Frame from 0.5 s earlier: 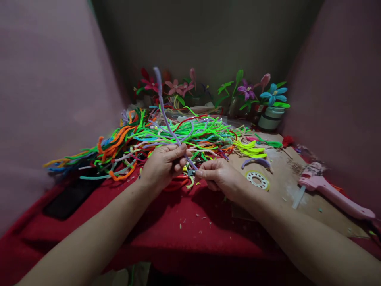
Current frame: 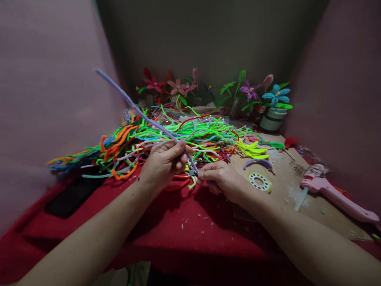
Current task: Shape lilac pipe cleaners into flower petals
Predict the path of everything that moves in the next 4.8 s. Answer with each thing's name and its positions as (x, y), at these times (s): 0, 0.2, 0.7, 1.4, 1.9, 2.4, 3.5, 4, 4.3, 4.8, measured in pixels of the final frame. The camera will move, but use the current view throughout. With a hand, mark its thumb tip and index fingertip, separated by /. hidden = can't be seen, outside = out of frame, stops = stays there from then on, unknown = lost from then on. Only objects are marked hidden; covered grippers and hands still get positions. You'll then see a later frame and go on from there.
long lilac pipe cleaner: (152, 122) (151, 123) (149, 119) (153, 130) (153, 135) (174, 139) (226, 180) (263, 205) (259, 214) (263, 219)
left hand: (188, 142)/(191, 151) (193, 146)/(195, 154) (172, 130)/(175, 133) (158, 131)/(156, 138) (152, 129)/(149, 136) (158, 118)/(157, 120) (203, 138)/(203, 141) (209, 145)/(205, 149) (210, 148)/(207, 156) (215, 152)/(209, 157)
right hand: (199, 177)/(201, 184) (199, 176)/(202, 182) (200, 172)/(201, 181) (202, 175)/(201, 180) (203, 166)/(204, 172) (225, 173)/(229, 183) (211, 160)/(210, 166) (213, 160)/(212, 161) (212, 160)/(209, 159) (212, 159)/(213, 164)

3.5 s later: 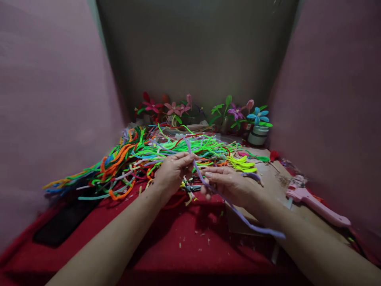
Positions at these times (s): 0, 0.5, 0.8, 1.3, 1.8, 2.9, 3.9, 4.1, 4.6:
scissors with red and yellow handles: (183, 189) (183, 189) (183, 189) (183, 189) (183, 189) (180, 177) (187, 180) stops
long lilac pipe cleaner: (219, 195) (252, 217) (250, 227) (254, 231) (243, 230) (237, 215) (235, 214) (236, 216) (241, 219)
left hand: (197, 158)/(197, 160) (203, 163)/(199, 167) (204, 166)/(202, 173) (209, 170)/(204, 174) (204, 166)/(197, 172) (176, 181)/(183, 173) (176, 184)/(184, 172) (177, 183)/(185, 173) (180, 190)/(188, 177)
right hand: (205, 178)/(204, 183) (207, 177)/(206, 178) (206, 177)/(204, 176) (206, 176)/(208, 181) (210, 175)/(212, 177) (215, 167)/(215, 166) (213, 170)/(213, 170) (213, 170)/(213, 171) (213, 171)/(214, 172)

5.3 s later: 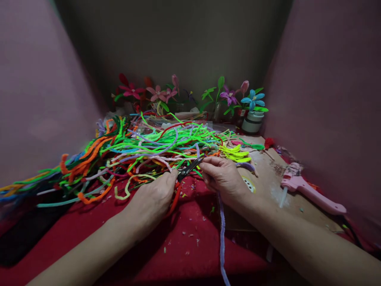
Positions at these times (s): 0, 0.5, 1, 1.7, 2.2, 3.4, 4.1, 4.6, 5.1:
scissors with red and yellow handles: (178, 179) (180, 180) (180, 180) (180, 179) (181, 179) (159, 173) (167, 191) stops
long lilac pipe cleaner: (223, 219) (221, 219) (217, 221) (216, 222) (216, 222) (218, 219) (223, 225) (223, 233) (222, 227)
left hand: (169, 188)/(179, 173) (172, 190)/(183, 175) (173, 188)/(181, 175) (173, 188)/(181, 175) (173, 192)/(182, 174) (153, 179)/(161, 165) (178, 180)/(183, 169) (195, 171)/(191, 177) (192, 167)/(190, 172)
right hand: (199, 164)/(201, 167) (199, 167)/(204, 173) (199, 169)/(204, 173) (198, 171)/(201, 176) (199, 171)/(204, 176) (197, 165)/(196, 167) (194, 171)/(190, 174) (191, 181)/(195, 188) (189, 183)/(193, 188)

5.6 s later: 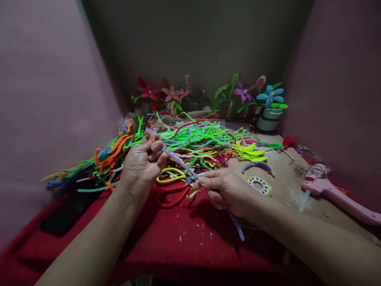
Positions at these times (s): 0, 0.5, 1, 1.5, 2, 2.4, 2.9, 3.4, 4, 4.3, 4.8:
long lilac pipe cleaner: (192, 173) (160, 158) (155, 159) (177, 142) (169, 155) (173, 151) (184, 151) (198, 155) (202, 166) (204, 158) (199, 154)
left hand: (156, 138)/(153, 139) (125, 130)/(123, 128) (117, 122)/(116, 125) (160, 134)/(165, 131) (166, 140)/(171, 146) (164, 140)/(168, 140) (147, 135)/(152, 132) (191, 150)/(197, 148) (204, 158)/(204, 168) (210, 157)/(213, 161) (206, 157)/(204, 162)
right hand: (198, 182)/(195, 190) (197, 182)/(195, 190) (195, 186)/(195, 197) (205, 171)/(203, 181) (206, 173)/(207, 177) (204, 173)/(208, 176) (216, 160)/(215, 163) (215, 156)/(206, 154) (203, 169)/(205, 176) (202, 172)/(202, 182) (204, 171)/(198, 177)

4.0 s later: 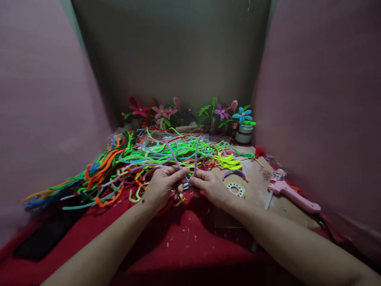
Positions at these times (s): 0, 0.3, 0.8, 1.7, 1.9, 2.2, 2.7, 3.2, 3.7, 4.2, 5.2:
long lilac pipe cleaner: (188, 176) (188, 170) (185, 166) (182, 164) (181, 164) (182, 164) (182, 165) (181, 165) (185, 167) (185, 168) (187, 174)
left hand: (189, 170)/(189, 178) (193, 169)/(196, 172) (190, 169)/(189, 173) (193, 171)/(189, 178) (192, 170)/(189, 174) (192, 173)/(191, 174) (193, 172)/(191, 176) (189, 169)/(183, 176) (193, 170)/(186, 178) stops
right hand: (188, 179)/(190, 185) (187, 182)/(187, 191) (188, 180)/(183, 187) (190, 183)/(195, 181) (192, 178)/(193, 180) (192, 185)/(194, 181) (192, 185)/(198, 182) (189, 188)/(195, 186) (189, 182)/(191, 186) (189, 183)/(191, 187) (190, 186)/(194, 191)

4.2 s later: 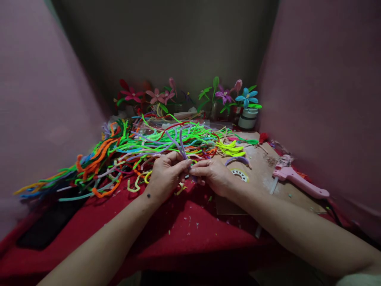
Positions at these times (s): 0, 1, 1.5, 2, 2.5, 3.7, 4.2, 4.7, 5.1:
long lilac pipe cleaner: (184, 156) (186, 162) (190, 162) (185, 168) (180, 179) (185, 163) (185, 167) (184, 175) (185, 181)
left hand: (192, 161)/(187, 167) (192, 162)/(187, 168) (191, 165)/(189, 166) (188, 172)/(189, 175) (187, 176)/(180, 183) (185, 164)/(183, 167) (181, 168)/(180, 176) (185, 170)/(183, 178) (188, 167)/(185, 173)
right hand: (188, 172)/(191, 176) (190, 174)/(194, 180) (193, 170)/(197, 174) (192, 178)/(195, 181) (192, 178)/(192, 186) (188, 173)/(193, 180) (191, 174)/(186, 175) (186, 175)/(190, 184) (182, 177)/(184, 181)

